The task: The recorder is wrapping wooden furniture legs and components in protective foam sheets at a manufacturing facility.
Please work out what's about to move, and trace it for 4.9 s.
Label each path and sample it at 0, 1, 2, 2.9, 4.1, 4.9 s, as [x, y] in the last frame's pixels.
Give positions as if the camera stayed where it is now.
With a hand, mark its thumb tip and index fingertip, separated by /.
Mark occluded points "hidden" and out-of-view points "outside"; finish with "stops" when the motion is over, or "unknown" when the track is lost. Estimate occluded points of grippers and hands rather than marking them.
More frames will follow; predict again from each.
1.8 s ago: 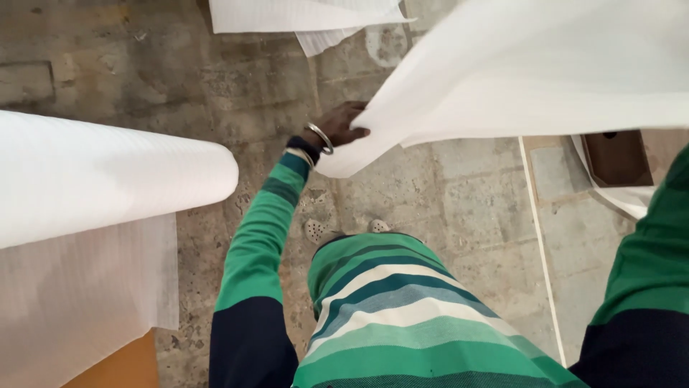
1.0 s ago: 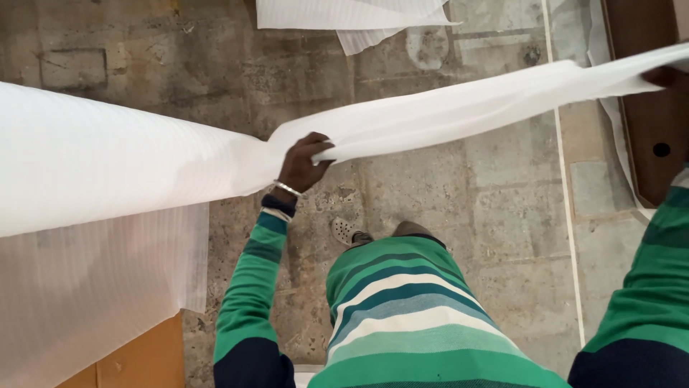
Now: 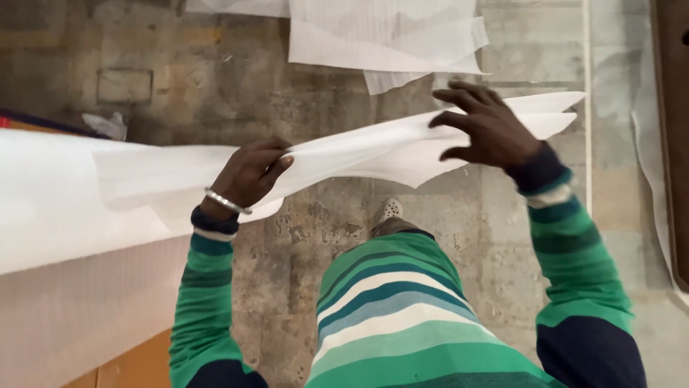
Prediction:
white foam sheet: [350, 154] [351, 116] [335, 90] [356, 85] [345, 92] [363, 77]
left hand: [290, 158]/[287, 158] [324, 183]/[323, 172] [312, 116]/[315, 113] [314, 122]/[318, 117] [312, 112]/[312, 109] [313, 82]/[317, 76]
right hand: [445, 151]/[438, 119] [435, 146]/[428, 142] [412, 113]/[412, 107] [394, 98]/[387, 96] [391, 113]/[388, 106] [378, 91]/[376, 81]

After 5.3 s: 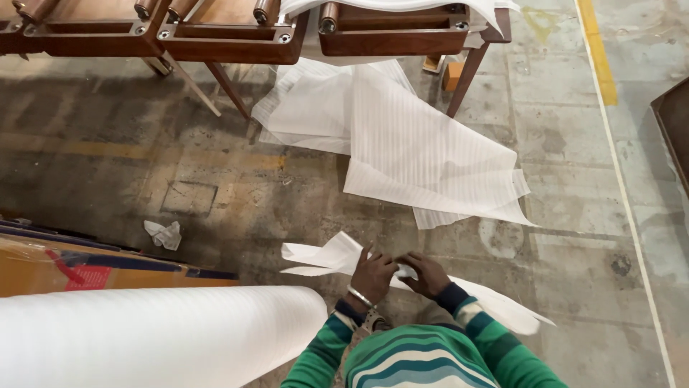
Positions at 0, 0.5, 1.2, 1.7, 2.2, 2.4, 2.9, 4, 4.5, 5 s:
white foam sheet: [405, 275] [402, 215] [446, 197] [452, 189] [467, 186] [454, 186] [444, 199] stops
left hand: [389, 270]/[395, 269] [414, 233]/[399, 206] [469, 224]/[455, 214] [481, 230]/[482, 217] [486, 227]/[484, 215] [477, 225]/[479, 214] [445, 210]/[440, 206] [456, 216]/[442, 219] [463, 212]/[453, 212] [460, 214]/[454, 212]
right hand: [403, 278]/[399, 259] [437, 231]/[437, 220] [473, 241]/[472, 227] [496, 228]/[484, 216] [488, 213]/[480, 201] [479, 206]/[466, 203] [457, 208]/[445, 201] [461, 211]/[449, 209] stops

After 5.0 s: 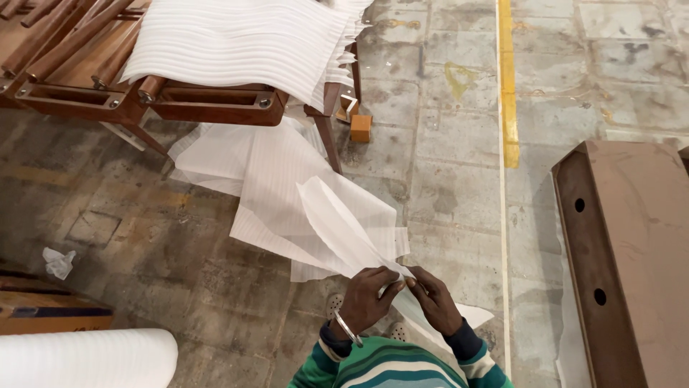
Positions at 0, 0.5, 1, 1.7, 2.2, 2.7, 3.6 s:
white foam sheet: [392, 265] [392, 268] [391, 267] [390, 271] [382, 282] [375, 275] [308, 224]
left hand: [402, 284]/[398, 280] [402, 284]/[400, 281] [400, 284]/[398, 279] [399, 284]/[393, 278] [394, 297]/[376, 254] [361, 285]/[355, 278] [163, 306]/[152, 306]
right hand: [409, 280]/[398, 271] [409, 279]/[400, 272] [406, 280]/[397, 273] [393, 298]/[395, 271] [398, 297]/[391, 282] [397, 292]/[391, 275] [364, 184]/[352, 177]

